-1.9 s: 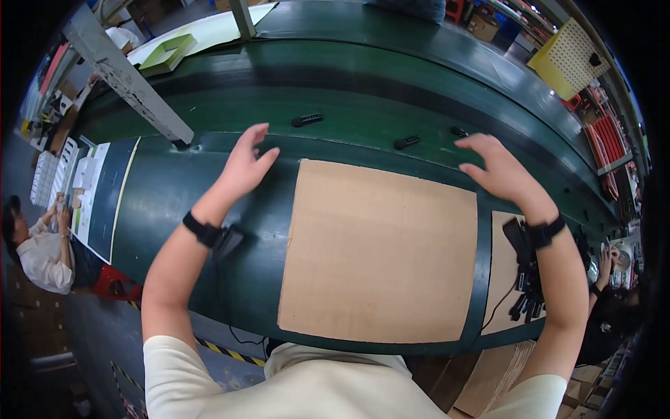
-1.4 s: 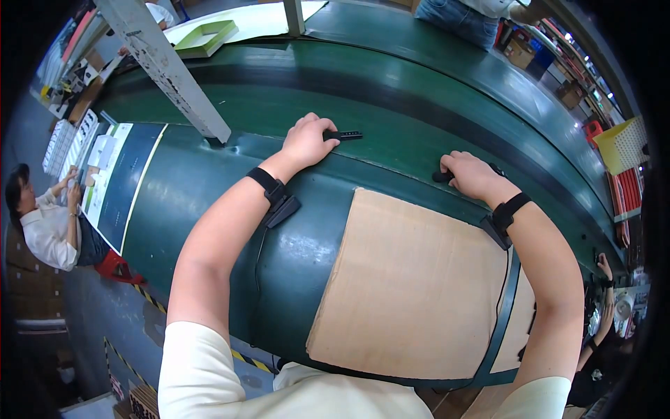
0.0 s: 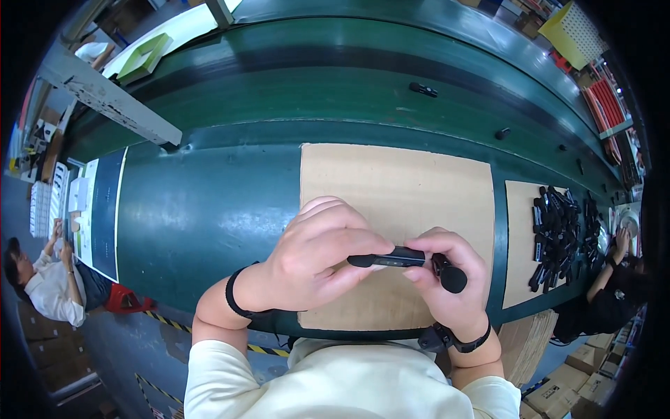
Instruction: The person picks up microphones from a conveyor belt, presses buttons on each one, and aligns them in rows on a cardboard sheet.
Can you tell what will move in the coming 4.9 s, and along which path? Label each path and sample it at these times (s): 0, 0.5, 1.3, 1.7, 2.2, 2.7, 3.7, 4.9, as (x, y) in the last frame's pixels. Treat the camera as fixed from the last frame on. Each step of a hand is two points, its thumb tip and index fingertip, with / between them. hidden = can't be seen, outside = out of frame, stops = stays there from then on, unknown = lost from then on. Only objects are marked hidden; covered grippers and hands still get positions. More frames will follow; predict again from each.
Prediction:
black clip-on microphone: (387, 258) (342, 202) (321, 160) stops
black clip-on microphone: (448, 272) (442, 264) (440, 257) (426, 244) (400, 252) (395, 260) (388, 249) (338, 161)
left hand: (373, 267)/(383, 245) (352, 213)/(346, 187) (324, 146)/(318, 137) (321, 143)/(317, 134) (374, 266)/(389, 236) (378, 270)/(388, 246) (372, 264)/(382, 232) (331, 143)/(332, 131)
right hand: (400, 271)/(412, 246) (408, 265)/(420, 240) (424, 266)/(433, 243) (418, 260)/(418, 236) (398, 269)/(405, 244) (399, 267)/(403, 245) (403, 264)/(406, 247) (451, 272)/(456, 256)

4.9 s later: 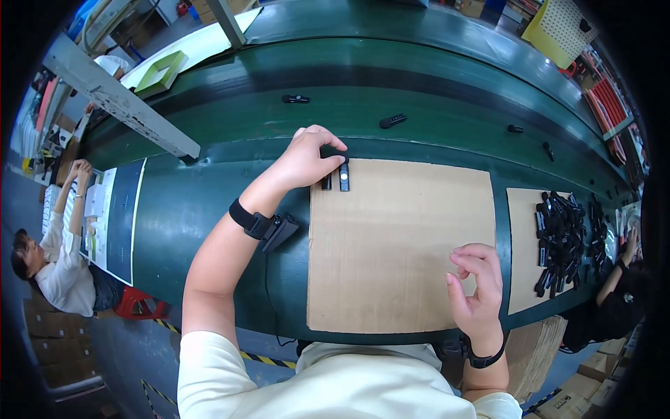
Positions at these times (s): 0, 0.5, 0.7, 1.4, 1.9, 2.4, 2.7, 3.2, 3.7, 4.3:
black clip-on microphone: (296, 100) (283, 101) (276, 104) (400, 245) (387, 255) (392, 252) (379, 250) (379, 177) (372, 173) (366, 172)
black clip-on microphone: (393, 122) (393, 122) (393, 122) (393, 122) (393, 122) (393, 122) (393, 122) (393, 122) (282, 120) (275, 114)
left hand: (339, 158)/(339, 147) (279, 106)/(277, 95) (267, 108)/(265, 99) (377, 255)/(376, 238) (375, 265)/(384, 241) (376, 265)/(380, 235) (374, 268)/(378, 240) (306, 136)/(303, 128) (279, 127)/(275, 120) (277, 123)/(272, 115)
right hand: (451, 275)/(454, 258) (465, 275)/(471, 259) (469, 276)/(472, 259) (412, 268)/(416, 235) (400, 273)/(412, 245) (404, 274)/(417, 249) (392, 276)/(398, 239) (381, 170)/(384, 157) (370, 164)/(376, 156) (401, 234)/(390, 199)

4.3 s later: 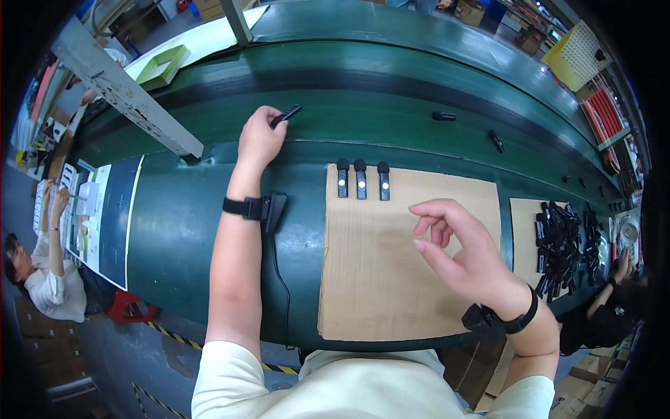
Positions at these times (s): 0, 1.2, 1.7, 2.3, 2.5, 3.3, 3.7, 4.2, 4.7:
black clip-on microphone: (286, 115) (416, 264) (415, 263) (408, 223) (406, 193) (406, 181) stops
black clip-on microphone: (444, 116) (444, 116) (444, 116) (444, 116) (444, 116) (444, 116) (444, 116) (336, 100) (345, 85)
black clip-on microphone: (496, 140) (496, 140) (496, 140) (496, 140) (496, 140) (496, 140) (416, 119) (417, 121) (426, 127)
left hand: (286, 125)/(281, 117) (402, 274)/(414, 253) (396, 274)/(398, 243) (379, 218)/(377, 189) (356, 194)/(351, 169) (332, 159)/(328, 145) (304, 123)/(301, 122) (324, 103)/(319, 96) (318, 95)/(315, 84)
right hand: (423, 246)/(416, 211) (422, 280)/(431, 247) (423, 279)/(439, 259) (408, 230)/(408, 203) (409, 190)/(409, 172) (416, 159)/(417, 148) (429, 140)/(422, 128) (432, 140)/(426, 136) (424, 139)/(417, 130)

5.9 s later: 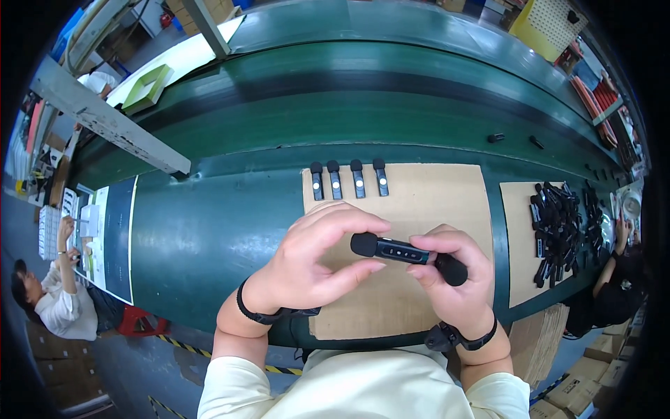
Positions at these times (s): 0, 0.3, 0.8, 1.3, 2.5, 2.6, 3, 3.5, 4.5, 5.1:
black clip-on microphone: (390, 249) (384, 257) (389, 255) (376, 242) (406, 176) stops
black clip-on microphone: (450, 268) (440, 270) (442, 262) (449, 258) (419, 150) (415, 151) (386, 233) (392, 246) (393, 243) (423, 192)
left hand: (374, 264)/(379, 232) (372, 269)/(379, 245) (377, 265)/(384, 241) (370, 246)/(376, 205) (363, 227)/(361, 197) (363, 225)/(361, 195) (374, 249)/(378, 220) (376, 260)/(387, 234) (375, 257)/(380, 233) (354, 224)/(356, 195)
right hand: (403, 273)/(415, 239) (396, 279)/(407, 248) (398, 270)/(406, 243) (412, 264)/(414, 234) (411, 158)/(407, 148) (413, 160)/(406, 141) (399, 251)/(388, 194) (402, 260)/(404, 232) (401, 262)/(411, 229) (429, 195)/(437, 180)

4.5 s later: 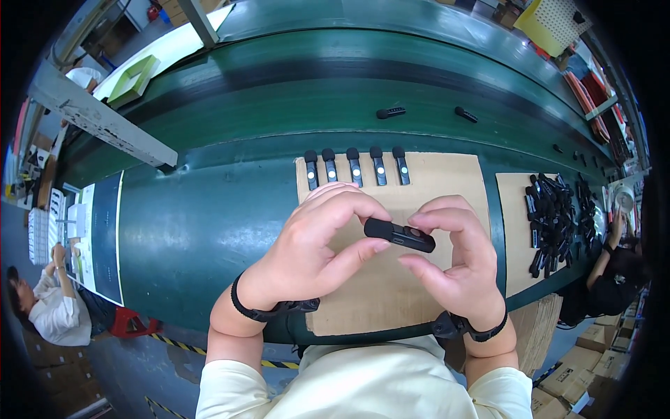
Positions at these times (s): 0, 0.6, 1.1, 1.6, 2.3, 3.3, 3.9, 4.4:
black clip-on microphone: (400, 235) (423, 180) (423, 164) stops
black clip-on microphone: (390, 112) (390, 112) (390, 112) (390, 112) (317, 105) (407, 247) (408, 257) (407, 263)
left hand: (377, 249)/(383, 224) (355, 215)/(357, 184) (336, 195)/(336, 171) (289, 128)/(284, 121) (300, 118)/(297, 108) (367, 257)/(376, 230) (368, 270)/(378, 243) (357, 266)/(378, 250)
right hand: (405, 254)/(417, 220) (428, 184)/(436, 169) (421, 163)/(431, 154) (447, 214)/(455, 201) (481, 266)/(487, 258) (427, 266)/(435, 237) (430, 274)/(440, 248) (430, 273)/(441, 259)

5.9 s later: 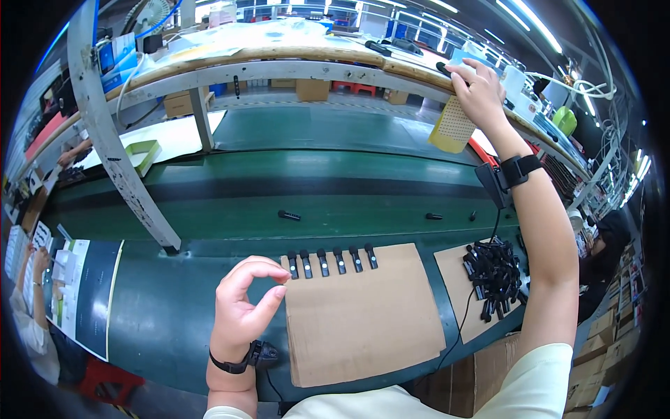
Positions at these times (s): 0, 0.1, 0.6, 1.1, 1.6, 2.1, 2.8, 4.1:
black clip-on microphone: (289, 216) (289, 216) (289, 216) (266, 217) (409, 248) (374, 305) (373, 311) (383, 253)
left hand: (283, 289)/(281, 276) (284, 288)/(282, 274) (254, 223)/(252, 220) (246, 222)/(247, 214) (309, 267)/(309, 256) (363, 321)/(365, 301) (362, 323)/(368, 304) (345, 313)/(344, 293)
right hand: (450, 76)/(450, 69) (453, 77)/(453, 68) (453, 157)/(444, 140) (436, 305)/(430, 293) (400, 307)/(401, 283) (379, 324)/(381, 302) (378, 326)/(381, 305) (385, 258)/(395, 258)

